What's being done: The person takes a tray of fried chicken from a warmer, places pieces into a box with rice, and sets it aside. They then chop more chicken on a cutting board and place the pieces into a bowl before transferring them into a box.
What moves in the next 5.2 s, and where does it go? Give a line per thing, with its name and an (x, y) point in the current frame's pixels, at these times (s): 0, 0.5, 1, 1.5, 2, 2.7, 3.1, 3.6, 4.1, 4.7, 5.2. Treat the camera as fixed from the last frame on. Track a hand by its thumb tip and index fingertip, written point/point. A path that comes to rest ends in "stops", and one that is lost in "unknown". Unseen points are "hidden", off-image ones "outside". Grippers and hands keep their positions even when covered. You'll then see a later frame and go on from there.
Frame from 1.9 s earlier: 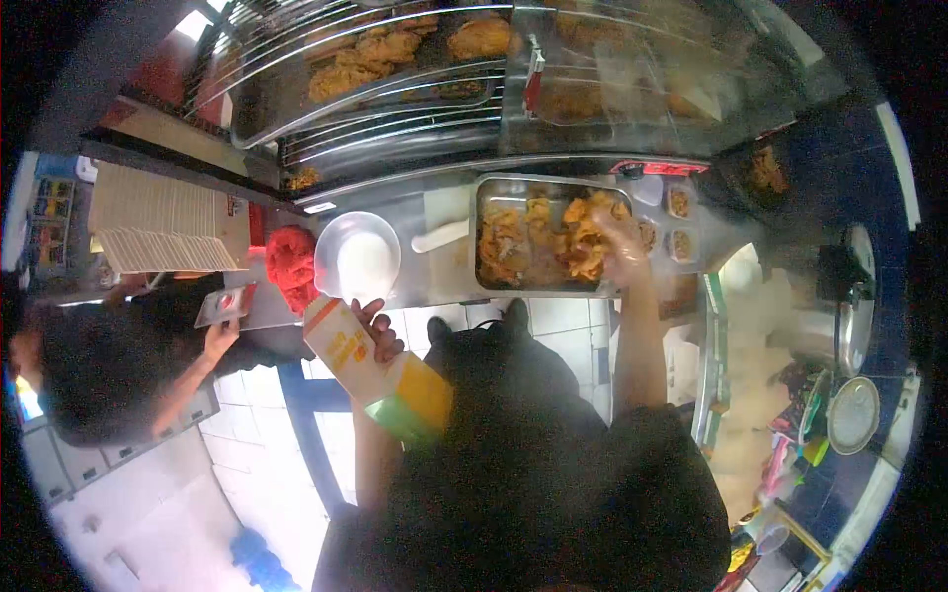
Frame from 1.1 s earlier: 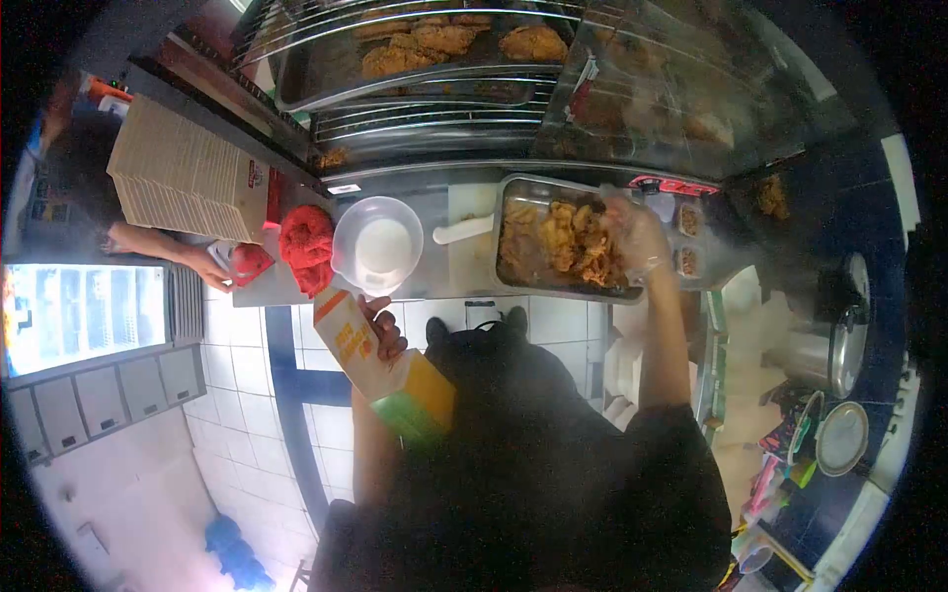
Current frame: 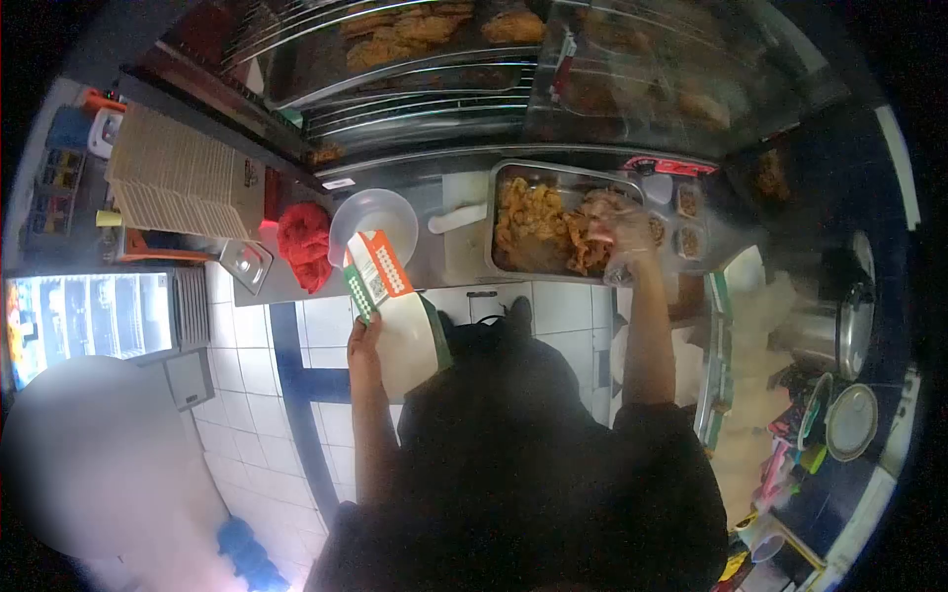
green, orange and yellow paper takeaway box: (397, 315) (312, 330) (325, 332) (315, 333) (309, 333) (315, 336) (318, 335) (319, 334) (267, 333) (295, 327) (335, 301)
small fried chicken piece: hidden hidden (361, 232) (339, 242) (339, 242) (339, 242) hidden hidden hidden hidden hidden
left hand: (375, 311)/(381, 310) (293, 331)/(303, 323) (303, 334)/(313, 328) (293, 336)/(306, 330) (288, 337)/(300, 332) (295, 340)/(303, 336) (303, 333)/(310, 329) (295, 337)/(304, 330) (244, 337)/(258, 323) (280, 329)/(288, 322) (309, 299)/(321, 296)
right hand: (600, 204)/(597, 194) (590, 200)/(585, 189) (409, 219)/(413, 205) (595, 217)/(594, 201) (368, 244)/(376, 234) (590, 224)/(593, 216) (403, 212)/(413, 202) (589, 229)/(600, 222) (521, 190)/(523, 188) (411, 218)/(417, 207) (600, 220)/(609, 191)

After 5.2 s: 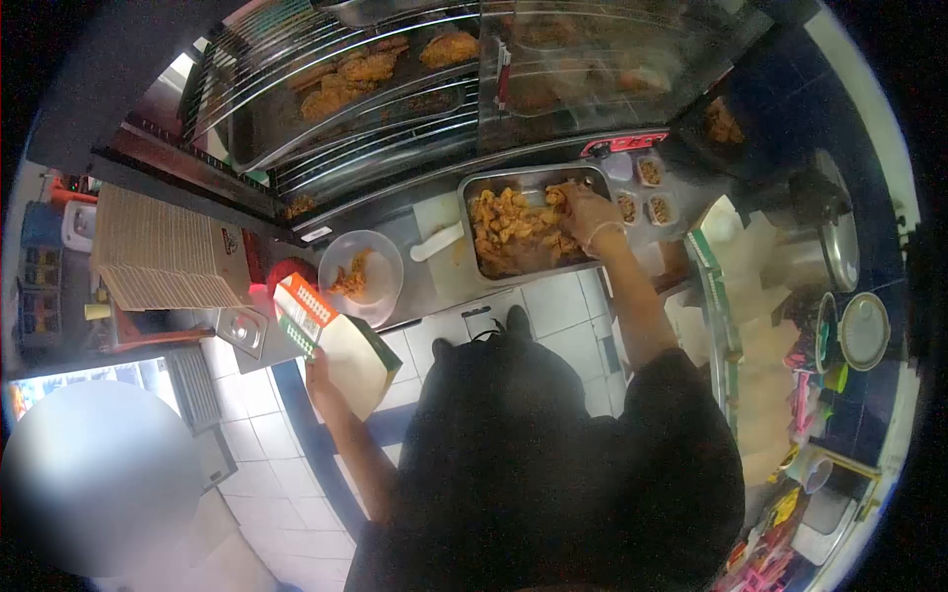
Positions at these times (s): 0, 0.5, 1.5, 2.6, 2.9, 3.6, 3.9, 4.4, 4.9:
green, orange and yellow paper takeaway box: (339, 346) (337, 360) (328, 343) (275, 389) (277, 417) (285, 385) (306, 362) (341, 364) (314, 370)
left hand: (315, 349)/(325, 344) (312, 364)/(319, 359) (306, 345)/(314, 338) (250, 410)/(257, 398) (252, 433)/(260, 421) (266, 395)/(275, 387) (281, 371)/(289, 358) (318, 368)/(324, 360) (291, 379)/(295, 369)
right hand: (570, 211)/(572, 182) (579, 203)/(582, 195) (584, 218)/(585, 213) (403, 256)/(402, 244) (369, 262)/(372, 253) (519, 211)/(523, 207) (566, 195)/(574, 194) (575, 198)/(570, 198) (569, 218)/(566, 203)

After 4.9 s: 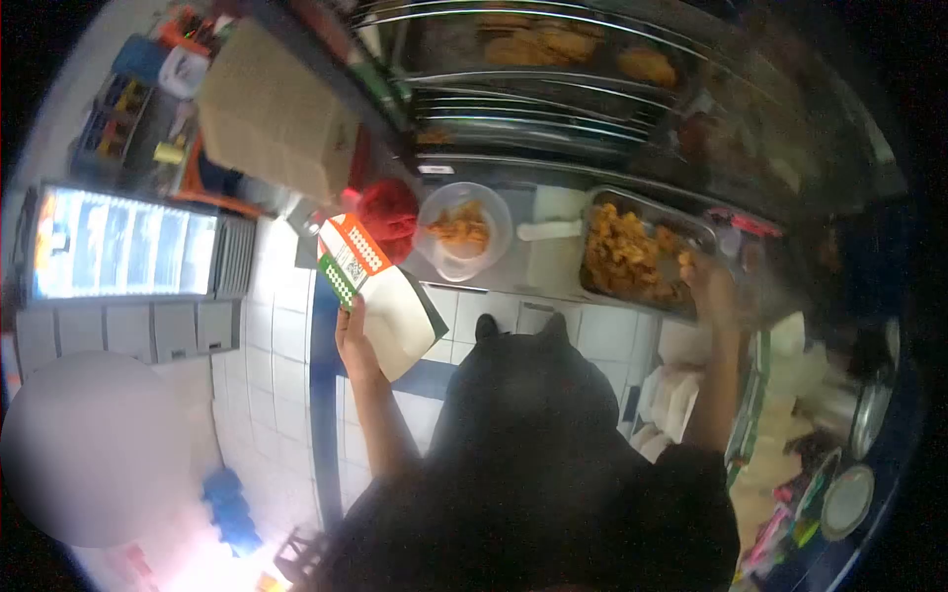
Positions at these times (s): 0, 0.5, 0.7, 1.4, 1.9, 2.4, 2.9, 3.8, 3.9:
green, orange and yellow paper takeaway box: (381, 296) (372, 310) (363, 318) (388, 274) (355, 318) (395, 289) (373, 146) (372, 161) (372, 161)
metal tray of fried chicken pieces: (647, 252) (647, 252) (647, 252) (611, 298) (485, 75) outside outside stops
left hand: (357, 296)/(364, 287) (327, 317)/(337, 311) (321, 320)/(331, 312) (345, 268)/(356, 268) (308, 330)/(317, 323) (336, 308)/(343, 297) (339, 156)/(328, 144) (380, 273)/(384, 270) (392, 270)/(396, 266)
right hand: (678, 268)/(680, 253) (493, 246)/(507, 236) (583, 308)/(586, 331) (679, 369)/(689, 331) (591, 45)/(585, 35) outside outside (473, 207)/(474, 190) (480, 206)/(482, 189)

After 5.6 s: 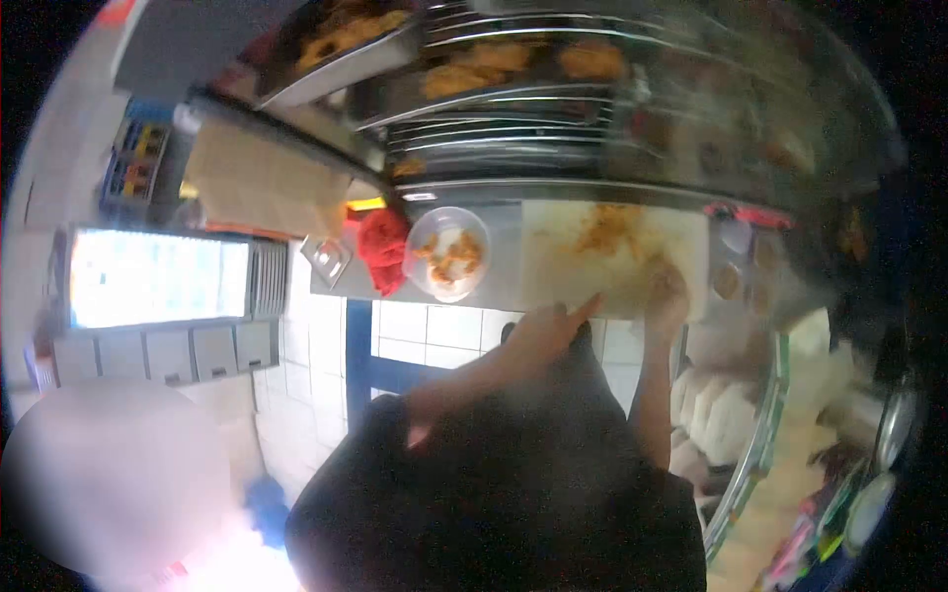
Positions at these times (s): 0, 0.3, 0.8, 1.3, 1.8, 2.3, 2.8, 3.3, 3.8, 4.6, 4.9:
white-handled knife: (607, 289) (453, 283) (399, 283) (609, 295) (641, 268) (606, 261) (532, 274) (378, 283) (433, 259) (581, 290) (582, 281)
fried chicken chunk: hidden hidden hidden (476, 250) (476, 250) (476, 250) (476, 250) (476, 247) (476, 243) (609, 277) (610, 277)
left hand: (563, 326)/(593, 287) (443, 364)/(432, 323) (411, 364)/(391, 331) (570, 326)/(597, 294) (579, 316)/(604, 284) (555, 323)/(566, 287) (495, 345)/(495, 307) (400, 363)/(377, 333) (425, 349)/(410, 313) (531, 343)/(554, 305) (530, 343)/(552, 303)
right hand: (654, 269)/(657, 258) (479, 247)/(481, 236) (452, 233)/(456, 229) (637, 287)/(641, 290) (636, 286)/(642, 289) (644, 299)/(645, 296) (607, 248)/(610, 231) (458, 256)/(464, 245) (485, 254)/(488, 242) (608, 274)/(612, 268) (610, 274)/(615, 265)

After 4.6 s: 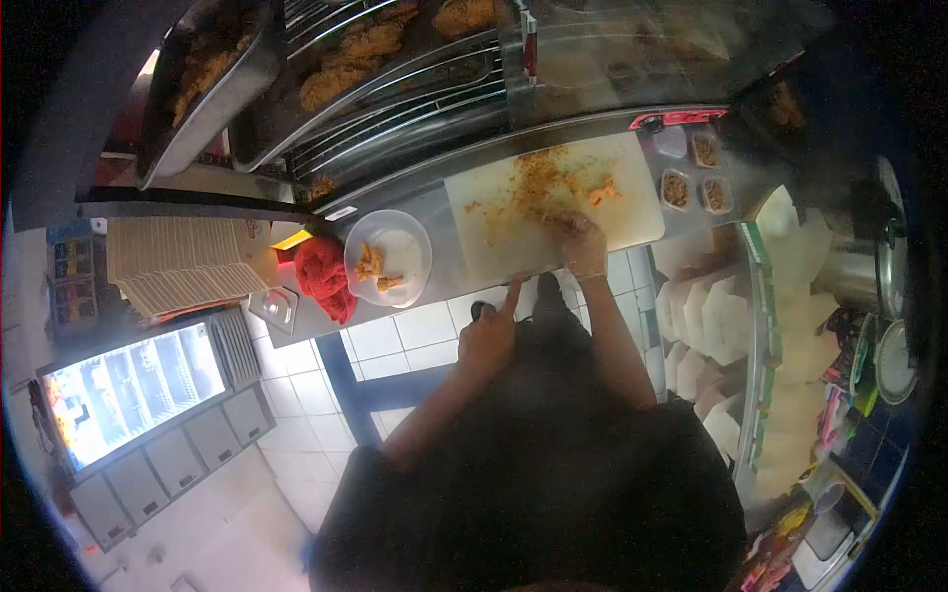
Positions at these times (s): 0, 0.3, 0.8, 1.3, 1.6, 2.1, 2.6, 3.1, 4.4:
green, orange and yellow paper takeaway box: (287, 235) (287, 235) (287, 235) (287, 235) (287, 235) (287, 235) (287, 235) (287, 235) (436, 278)
clear plastic bowl: (388, 258) (388, 258) (388, 258) (388, 258) (388, 258) (388, 258) (388, 258) (388, 258) (572, 224)
white-handled knife: (533, 249) (531, 239) (530, 228) (450, 250) (462, 261) (386, 293) (318, 322) (529, 240) hidden
handful of chopped fried chicken: (601, 192) (601, 192) (601, 192) hidden hidden hidden (389, 248) (385, 252) (560, 216)
left hand: (502, 319)/(511, 273) (500, 319)/(508, 272) (502, 296)/(503, 257) (453, 336)/(443, 319) (458, 355)/(440, 317) (421, 387)/(390, 358) (367, 400)/(336, 380) (510, 283)/(518, 248) (406, 341)/(399, 319)
right hand: (555, 223)/(557, 215) (556, 222)/(559, 211) (555, 221)/(555, 204) (574, 199)/(584, 176) (551, 162)/(574, 147) (555, 178)/(559, 168) (372, 240)/(370, 227) (628, 202)/(627, 184) (616, 258)/(618, 230)

